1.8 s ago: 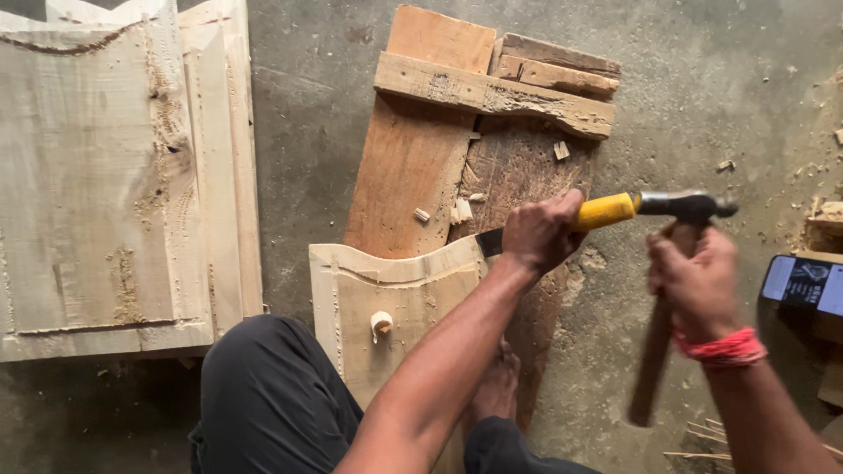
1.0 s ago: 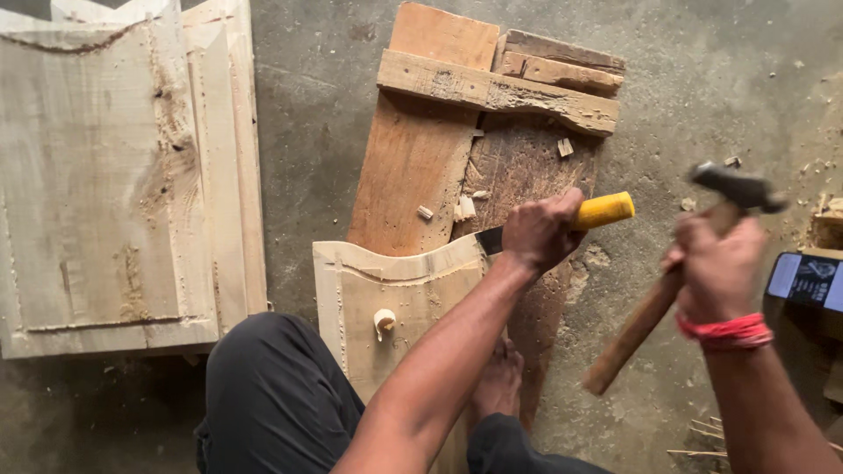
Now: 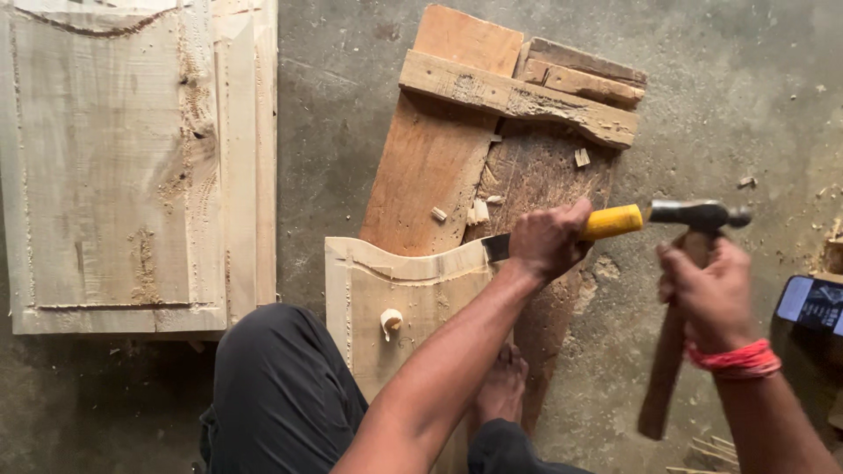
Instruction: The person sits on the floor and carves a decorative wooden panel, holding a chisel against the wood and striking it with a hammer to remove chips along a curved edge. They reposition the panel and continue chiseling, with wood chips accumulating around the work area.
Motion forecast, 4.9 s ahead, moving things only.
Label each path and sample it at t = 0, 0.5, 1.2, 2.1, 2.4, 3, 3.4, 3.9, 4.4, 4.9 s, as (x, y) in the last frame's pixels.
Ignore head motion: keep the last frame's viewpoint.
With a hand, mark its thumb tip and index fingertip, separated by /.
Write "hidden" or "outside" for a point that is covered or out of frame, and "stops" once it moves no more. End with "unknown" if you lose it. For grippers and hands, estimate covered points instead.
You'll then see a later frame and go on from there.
yellow-handled chisel: (593, 225) (590, 224) (583, 222) (576, 223) (574, 223) (577, 230) (574, 227) (570, 229) (576, 239) (570, 227)
ball-peen hammer with wooden handle: (685, 290) (665, 283) (671, 276) (670, 278) (672, 278) (676, 283) (684, 283) (654, 293) (679, 283) (672, 287)
left hand: (589, 226)/(578, 219) (588, 222)/(574, 223) (583, 228)/(567, 220) (574, 224)/(561, 223) (573, 224)/(557, 225) (571, 224)/(564, 225) (570, 224)/(558, 227) (568, 226)/(554, 228) (571, 232)/(560, 235) (568, 228)/(554, 226)
right hand: (662, 246)/(671, 246) (658, 241)/(674, 239) (652, 235)/(669, 236) (658, 237)/(671, 233) (658, 240)/(678, 235) (668, 238)/(682, 240) (666, 241)/(678, 244) (647, 252)/(654, 251) (671, 238)/(685, 239) (665, 252)/(665, 252)

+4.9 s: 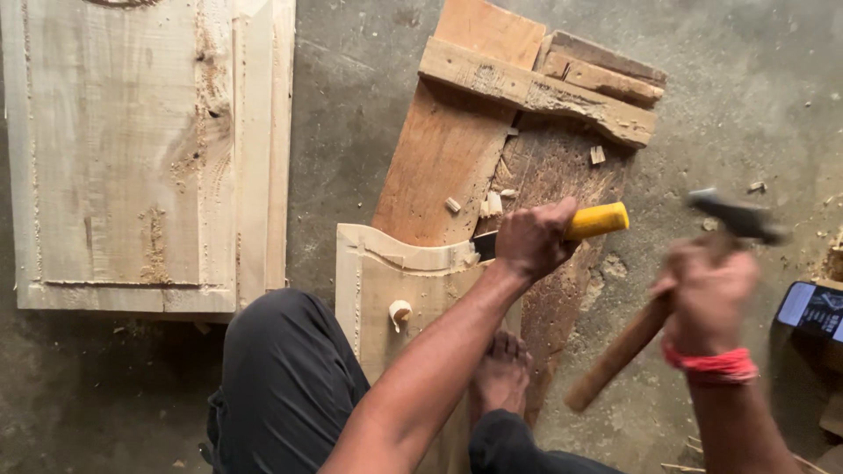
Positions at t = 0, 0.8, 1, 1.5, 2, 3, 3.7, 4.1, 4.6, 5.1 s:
yellow-handled chisel: (578, 224) (572, 223) (572, 224) (567, 225) (564, 228) (549, 229) (541, 233) (534, 236) (502, 227) (423, 307)
ball-peen hammer with wooden handle: (680, 287) (636, 308) (698, 284) (636, 295) (682, 281) (665, 290) (631, 299) (651, 298) (637, 308) (619, 352)
left hand: (576, 225)/(562, 223) (575, 222)/(558, 222) (570, 224)/(558, 223) (564, 223)/(552, 225) (563, 225)/(551, 225) (551, 228)/(540, 225) (538, 230)/(528, 229) (531, 234)/(524, 231) (504, 215)/(499, 218) (405, 324)/(408, 302)
right hand: (675, 252)/(675, 252) (617, 274)/(620, 263) (688, 241)/(691, 242) (644, 255)/(653, 254) (667, 248)/(673, 244) (651, 263)/(652, 266) (603, 276)/(609, 276) (624, 265)/(622, 268) (632, 279)/(634, 274) (585, 309)/(586, 311)

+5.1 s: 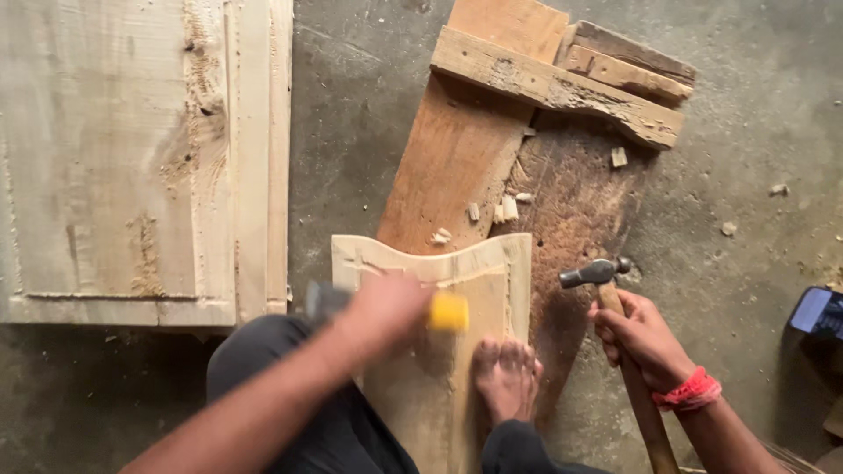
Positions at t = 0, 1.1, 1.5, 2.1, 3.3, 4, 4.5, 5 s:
yellow-handled chisel: (429, 311) (462, 388) (633, 304) (591, 225) (586, 236) (584, 236) stops
ball-peen hammer with wooden handle: (630, 358) (619, 334) (643, 316) (686, 329) (684, 314) (703, 301) (652, 312) (704, 291)
left hand: (411, 328)/(413, 306) (551, 387)/(530, 384) (628, 290)/(625, 269) (585, 221)/(576, 224) (586, 229)/(573, 233) (580, 231)/(568, 234) (586, 234)/(567, 235) (576, 230)/(562, 234)
right hand: (596, 313)/(596, 315) (586, 313)/(594, 322) (628, 295)/(633, 262) (686, 293)/(698, 280) (675, 275)/(683, 257) (693, 262)/(708, 262) (657, 273)/(670, 269) (693, 258)/(707, 258)

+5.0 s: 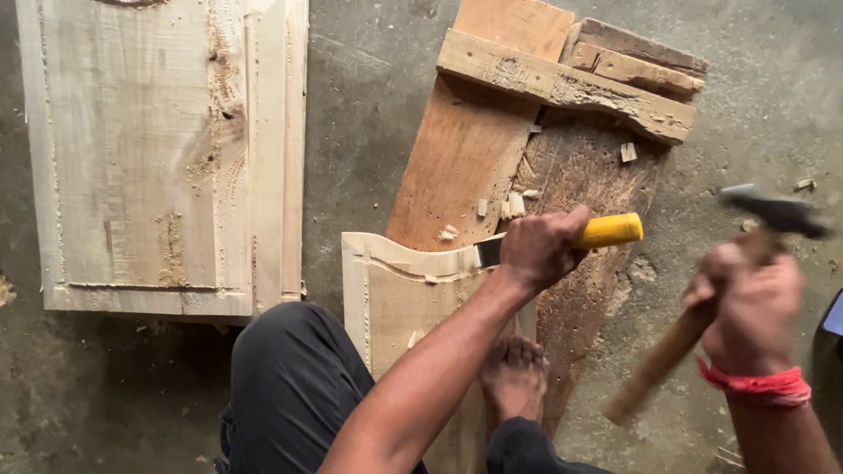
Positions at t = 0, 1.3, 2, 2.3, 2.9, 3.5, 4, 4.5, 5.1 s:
yellow-handled chisel: (590, 233) (577, 240) (557, 238) (622, 263) (570, 242) (555, 320) (596, 259) (594, 248) (593, 246)
ball-peen hammer with wooden handle: (721, 287) (700, 308) (687, 305) (711, 313) (672, 333) (694, 331) (696, 355) (683, 349) (673, 338)
left hand: (588, 228)/(574, 232) (573, 237)/(562, 238) (555, 242)/(545, 237) (619, 247)/(605, 255) (565, 235)/(554, 242) (545, 325)/(545, 310) (588, 257)/(584, 249) (586, 245)/(577, 246) (584, 248)/(578, 240)
right hand: (707, 253)/(723, 253) (673, 278)/(679, 277) (678, 272)/(690, 270) (708, 270)/(717, 273) (645, 295)/(652, 293) (683, 285)/(691, 283) (687, 311)/(694, 309) (666, 304)/(673, 301) (657, 296)/(664, 292)

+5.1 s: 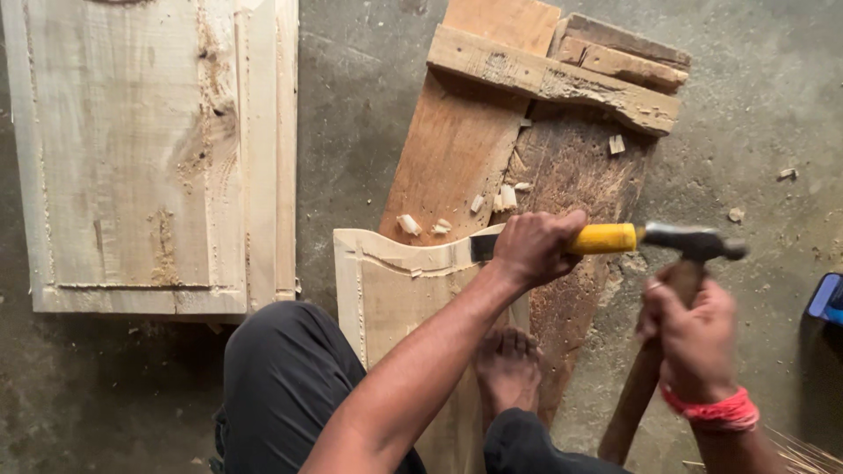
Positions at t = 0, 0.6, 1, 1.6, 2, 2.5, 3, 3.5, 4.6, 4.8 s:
yellow-handled chisel: (584, 238) (578, 241) (575, 239) (567, 239) (564, 238) (556, 237) (603, 261) (563, 252) (556, 248) (552, 245)
ball-peen hammer with wooden handle: (664, 325) (659, 326) (686, 312) (664, 315) (692, 301) (626, 313) (698, 313) (691, 326) (721, 310) (661, 321)
left hand: (575, 241)/(569, 233) (573, 238)/(565, 236) (572, 237)/(561, 236) (562, 235)/(553, 238) (563, 238)/(553, 231) (549, 237)/(540, 239) (594, 247)/(586, 252) (556, 250)/(548, 245) (548, 251)/(543, 241) (546, 248)/(540, 240)
right hand: (647, 285)/(654, 281) (646, 289)/(654, 288) (663, 278)/(674, 279) (646, 290)/(648, 283) (673, 277)/(680, 275) (630, 274)/(641, 274) (695, 277)/(705, 276) (677, 293)/(690, 293) (755, 272)/(736, 284) (649, 292)/(647, 299)

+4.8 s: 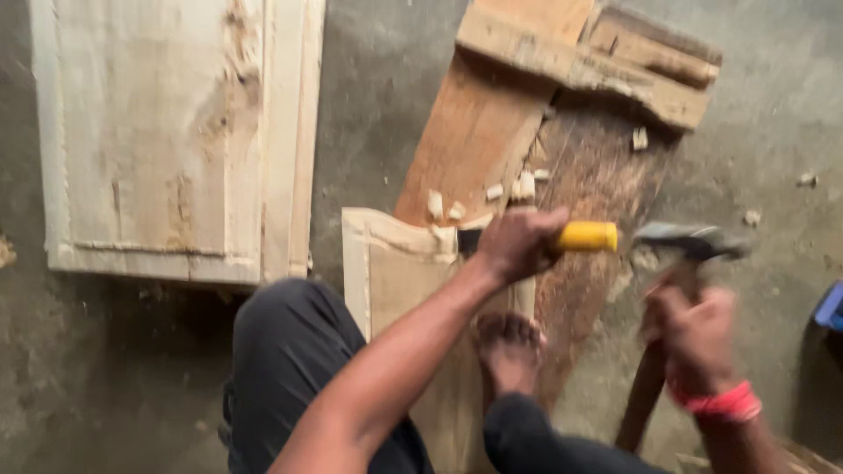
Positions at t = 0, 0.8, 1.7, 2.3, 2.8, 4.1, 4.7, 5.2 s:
yellow-handled chisel: (565, 237) (554, 238) (535, 230) (524, 241) (561, 237) (552, 234) (547, 233) (543, 233)
ball-peen hammer with wooden handle: (669, 319) (726, 298) (622, 307) (694, 295) (695, 314) (713, 296) (636, 313) (687, 291)
left hand: (559, 240)/(554, 232) (552, 234)/(543, 231) (535, 233)/(529, 221) (516, 245)/(514, 239) (561, 228)/(551, 231) (548, 233)/(540, 227) (543, 231)/(535, 227) (539, 236)/(532, 225)
right hand: (660, 289)/(656, 296) (712, 271)/(712, 268) (620, 277)/(621, 279) (691, 259)/(702, 252) (689, 281)/(690, 271) (715, 273)/(725, 268) (626, 279)/(634, 286) (652, 278)/(661, 283)

